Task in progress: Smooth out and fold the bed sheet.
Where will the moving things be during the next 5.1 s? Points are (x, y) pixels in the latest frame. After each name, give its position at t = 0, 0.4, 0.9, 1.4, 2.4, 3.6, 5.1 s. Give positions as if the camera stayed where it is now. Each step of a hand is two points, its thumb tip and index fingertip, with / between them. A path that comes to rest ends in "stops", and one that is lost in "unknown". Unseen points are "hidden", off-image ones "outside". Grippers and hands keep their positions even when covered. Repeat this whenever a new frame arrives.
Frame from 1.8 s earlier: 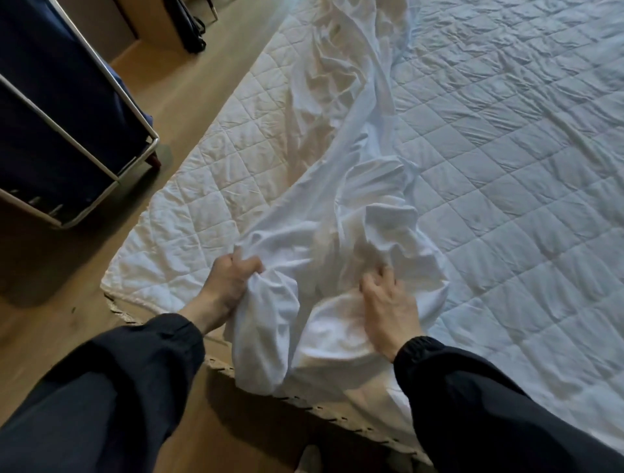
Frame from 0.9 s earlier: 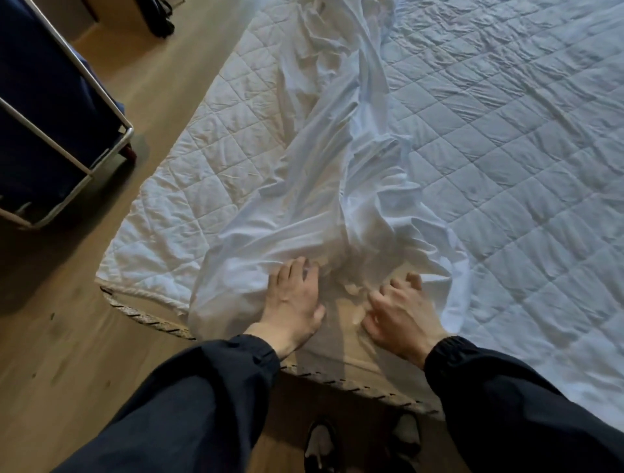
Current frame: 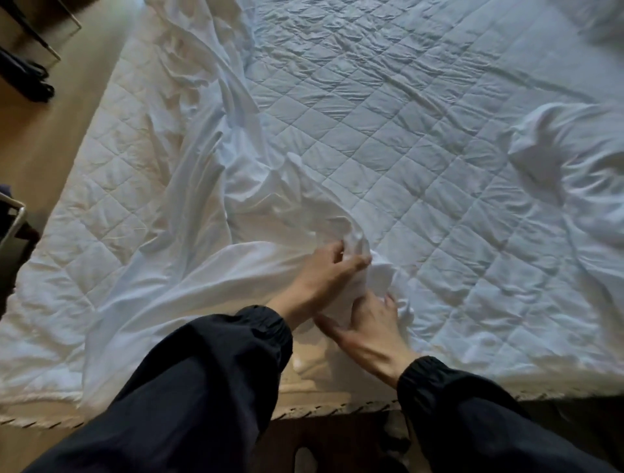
white bed sheet: (229, 195) (248, 197) (254, 203) (241, 210) (236, 246) (175, 250) (207, 199)
left hand: (373, 252)/(365, 255) (323, 307)/(303, 258) (266, 295)/(268, 303) (223, 335)/(249, 283) (215, 469)/(228, 449) (35, 369)/(35, 389) (211, 266)/(210, 230)
right hand: (316, 309)/(333, 295) (431, 226)/(413, 242) (383, 242)/(393, 209) (368, 342)/(360, 341) (316, 432)/(321, 434) outside (257, 247)/(268, 226)

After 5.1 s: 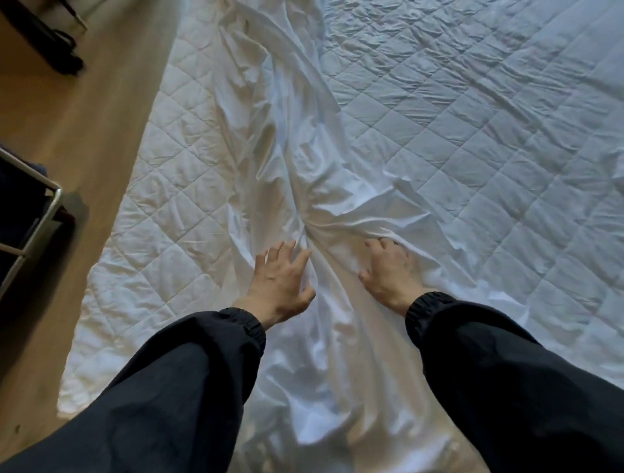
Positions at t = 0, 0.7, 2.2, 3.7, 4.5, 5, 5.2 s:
white bed sheet: (307, 210) (316, 140) (428, 103) (362, 213) (400, 239) (467, 215) (477, 219)
left hand: (312, 284)/(307, 244) (339, 169)/(336, 168) (475, 155)/(492, 117) (267, 311)/(246, 264) (370, 325)/(375, 343) (507, 280)/(507, 289) (532, 341)/(532, 289)
right hand: (363, 267)/(369, 243) (378, 200)/(386, 196) (536, 178)/(541, 180) (333, 328)/(337, 315) (384, 378)/(403, 355) (570, 412)/(564, 400) (617, 392)/(595, 402)

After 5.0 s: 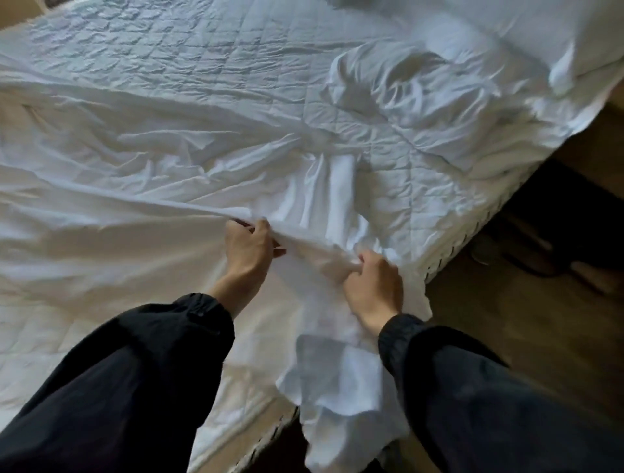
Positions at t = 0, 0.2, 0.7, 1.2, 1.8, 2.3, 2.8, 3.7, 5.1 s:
white bed sheet: (185, 195) (212, 192) (263, 188) (301, 181) (330, 181) (329, 169) (343, 162) (314, 190) (171, 117)
left hand: (262, 219)/(267, 225) (321, 246)/(300, 212) (344, 217)/(374, 212) (393, 239)/(404, 209) (394, 265)/(396, 242) (390, 223)/(364, 209) (433, 201)/(425, 179) (319, 160)/(319, 157) (234, 131)/(238, 125)
right hand: (359, 274)/(353, 269) (379, 239)/(374, 255) (454, 223)/(451, 213) (479, 232)/(478, 233) (405, 247)/(417, 241) (431, 231)/(431, 239) (437, 215)/(455, 208) (389, 185)/(398, 180) (261, 109)/(263, 115)

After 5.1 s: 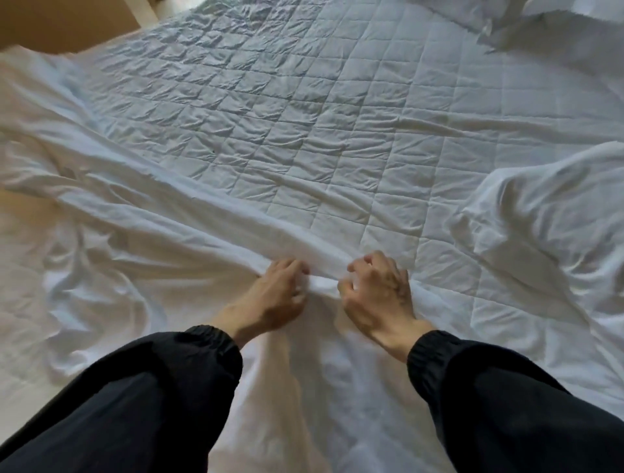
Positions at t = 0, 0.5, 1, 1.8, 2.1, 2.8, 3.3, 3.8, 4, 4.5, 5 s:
white bed sheet: (205, 273) (189, 221) (207, 174) (208, 184) (208, 189) (208, 187) (192, 175) (229, 184) (223, 187) (209, 168) (240, 168)
left hand: (297, 288)/(306, 271) (268, 203)/(245, 184) (242, 180)/(239, 152) (298, 216)/(285, 182) (298, 212)/(283, 180) (298, 214)/(284, 183) (268, 170)/(265, 132) (251, 157)/(250, 154) (251, 165)/(246, 163) (246, 136)/(246, 135) (247, 132)/(253, 125)
right hand: (348, 274)/(349, 271) (286, 210)/(295, 226) (361, 152)/(361, 162) (324, 193)/(315, 194) (302, 188)/(315, 184) (308, 192)/(317, 176) (283, 152)/(300, 152) (282, 153)/(280, 153) (262, 142)/(274, 151) (259, 109)/(269, 108) (315, 138)/(313, 137)

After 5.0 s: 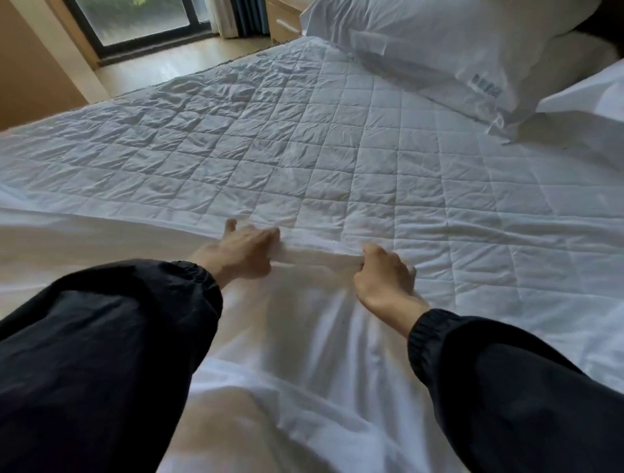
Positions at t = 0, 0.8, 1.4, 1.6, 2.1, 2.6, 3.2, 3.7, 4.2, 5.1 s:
white bed sheet: (263, 312) (202, 294) (246, 338) (223, 322) (280, 335) (272, 329) (290, 398) outside outside hidden
left hand: (266, 256)/(273, 246) (269, 314)/(271, 292) (240, 298)/(228, 308) (298, 298)/(295, 286) (253, 239)/(249, 239) (283, 264)/(277, 254) (381, 406)/(355, 355) outside outside unknown
right hand: (369, 267)/(363, 263) (286, 361)/(301, 342) (359, 310)/(353, 315) (405, 316)/(405, 315) (404, 341)/(400, 330) (445, 314)/(450, 320) (484, 435)/(493, 386) outside outside unknown

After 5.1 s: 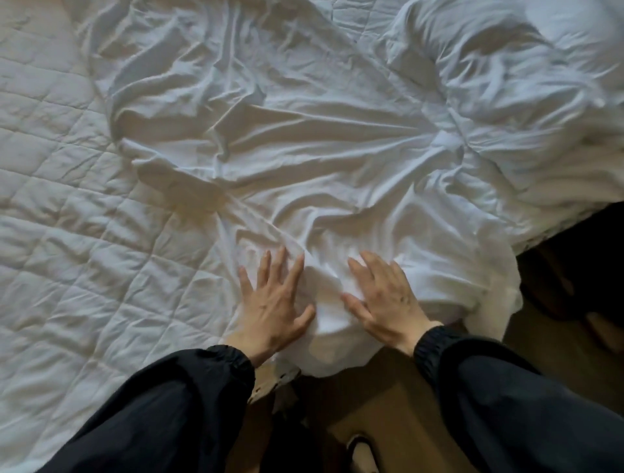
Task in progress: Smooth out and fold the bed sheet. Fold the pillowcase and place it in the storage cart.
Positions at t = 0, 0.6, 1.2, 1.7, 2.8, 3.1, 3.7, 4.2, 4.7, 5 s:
white bed sheet: (283, 127) (304, 156) (282, 170) outside stops
left hand: (314, 300)/(298, 250) (285, 336)/(291, 298) (277, 373)/(271, 321) (184, 375)/(189, 340) unknown
right hand: (344, 296)/(352, 266) (318, 336)/(338, 313) (299, 353)/(298, 311) (213, 346)/(239, 291) unknown

